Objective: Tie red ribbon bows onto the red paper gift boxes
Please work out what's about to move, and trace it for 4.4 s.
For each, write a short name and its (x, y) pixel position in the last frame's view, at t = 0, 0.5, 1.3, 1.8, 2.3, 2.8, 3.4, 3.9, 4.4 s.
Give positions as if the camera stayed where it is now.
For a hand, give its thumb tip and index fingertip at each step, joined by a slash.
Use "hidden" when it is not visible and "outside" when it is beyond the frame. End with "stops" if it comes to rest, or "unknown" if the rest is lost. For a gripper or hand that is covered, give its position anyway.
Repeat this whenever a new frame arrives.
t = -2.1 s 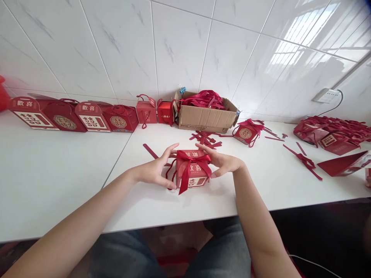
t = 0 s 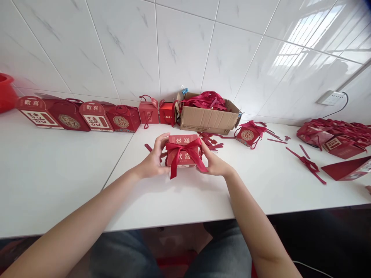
red gift box with cream panel and bow: (183, 151) (229, 136) (248, 138) stops
small red gift box with gold emblem: (168, 114) (168, 114) (168, 114) (168, 114) (168, 114) (166, 118) (156, 144) (161, 146) (189, 145)
red satin ribbon: hidden hidden hidden hidden hidden (175, 127) (184, 134) stops
dark red paper strip: (148, 148) (148, 148) (148, 148) (190, 143) (189, 144) (189, 144) (189, 144) (189, 144) hidden
left hand: (176, 168)/(171, 133) (176, 162)/(168, 133) (181, 161)/(178, 148) (186, 143)/(189, 138) (172, 128)/(170, 126) (167, 149)/(164, 148) (147, 170)/(137, 173) (144, 150)/(128, 131) (177, 141)/(181, 129)
right hand: (196, 169)/(197, 135) (227, 143)/(236, 132) (243, 141)/(270, 141) (225, 141)/(233, 130) (225, 141)/(230, 130) (224, 142)/(227, 134) (223, 142)/(225, 137) (224, 142)/(226, 136) (200, 133)/(198, 128)

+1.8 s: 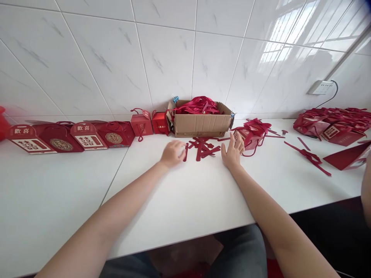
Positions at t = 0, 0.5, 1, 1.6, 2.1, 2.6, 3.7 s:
small red gift box with gold emblem: (161, 123) (161, 123) (159, 130) (149, 160) (154, 161) (184, 155) (180, 158)
red satin ribbon: hidden hidden (168, 138) (178, 143) stops
left hand: (182, 151)/(185, 146) (167, 138)/(165, 136) (164, 160)/(160, 160) (144, 187)/(133, 191) (137, 167)/(119, 149) (171, 153)/(175, 138) (178, 157)/(176, 152)
right hand: (222, 144)/(228, 132) (221, 144)/(225, 133) (221, 145)/(223, 137) (220, 146)/(221, 140) (221, 146)/(222, 139) (194, 140)/(192, 135) (191, 149)/(191, 147)

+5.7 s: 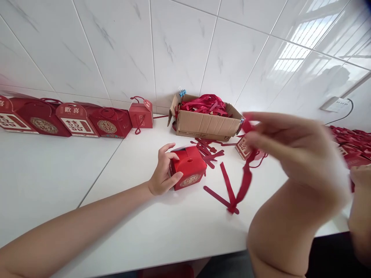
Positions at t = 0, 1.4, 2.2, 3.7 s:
red satin ribbon: (246, 174) (213, 189) (206, 188) (199, 192)
left hand: (180, 171)/(179, 160) (185, 173)/(187, 158) (184, 176)/(188, 160) (187, 177)/(182, 148)
right hand: (249, 139)/(241, 121) (197, 164)/(196, 155) (191, 164)/(186, 156) (187, 150)/(194, 141)

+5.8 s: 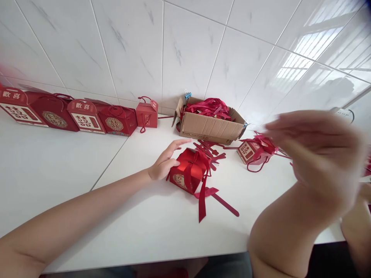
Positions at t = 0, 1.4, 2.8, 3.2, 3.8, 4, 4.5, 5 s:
red satin ribbon: (204, 178) (204, 178) (204, 178) (204, 178) (204, 178) (204, 178) (192, 156) (196, 156)
left hand: (178, 163)/(190, 143) (94, 229)/(97, 213) unknown
right hand: (266, 141)/(262, 123) outside unknown

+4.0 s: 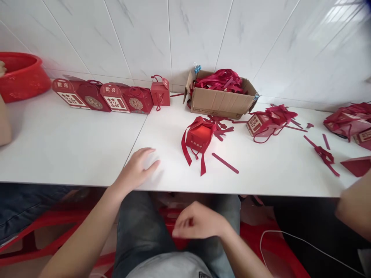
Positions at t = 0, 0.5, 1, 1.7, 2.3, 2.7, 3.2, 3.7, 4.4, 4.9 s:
small red gift box with gold emblem: (199, 136) (199, 136) (199, 136) (199, 136) (198, 140) (195, 157) (196, 169) (196, 173) stops
red satin ribbon: (198, 128) (197, 126) (200, 124) (205, 126) (209, 123) (207, 132) (212, 121) (209, 120) (213, 114) (212, 121)
left hand: (158, 162)/(155, 152) (178, 142)/(176, 143) (165, 130)/(164, 131) (173, 125)/(172, 132) (164, 84)/(164, 79) (181, 72)/(177, 67) (220, 56)/(209, 57) (222, 52)/(208, 57) (234, 65)/(228, 55) (217, 108)/(218, 109)
right hand: (175, 220)/(178, 224) (207, 160)/(207, 163) (225, 155)/(216, 161) (241, 152)/(228, 156) (264, 94)/(250, 87) (249, 102)/(253, 81) (251, 69)/(241, 75) (248, 60)/(233, 75) (216, 73)/(215, 85) (224, 69)/(214, 87)

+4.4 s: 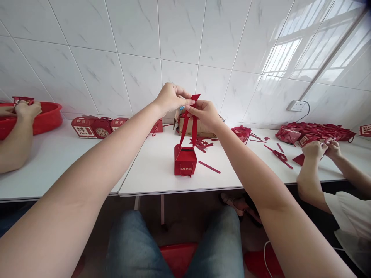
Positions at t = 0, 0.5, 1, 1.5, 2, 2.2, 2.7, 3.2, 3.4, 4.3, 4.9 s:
red satin ribbon: (189, 124) (189, 127) (188, 126) (187, 127) (184, 146) (184, 150) (184, 154) stops
left hand: (193, 103)/(190, 100) (189, 119)/(190, 120) (186, 111)/(188, 120) (191, 113)/(189, 115) (158, 140)/(158, 140) (154, 150)/(154, 150) (151, 155)/(150, 160) (154, 158)/(150, 160) (161, 157)/(152, 157) (182, 154)/(180, 146) (182, 151)/(174, 159)

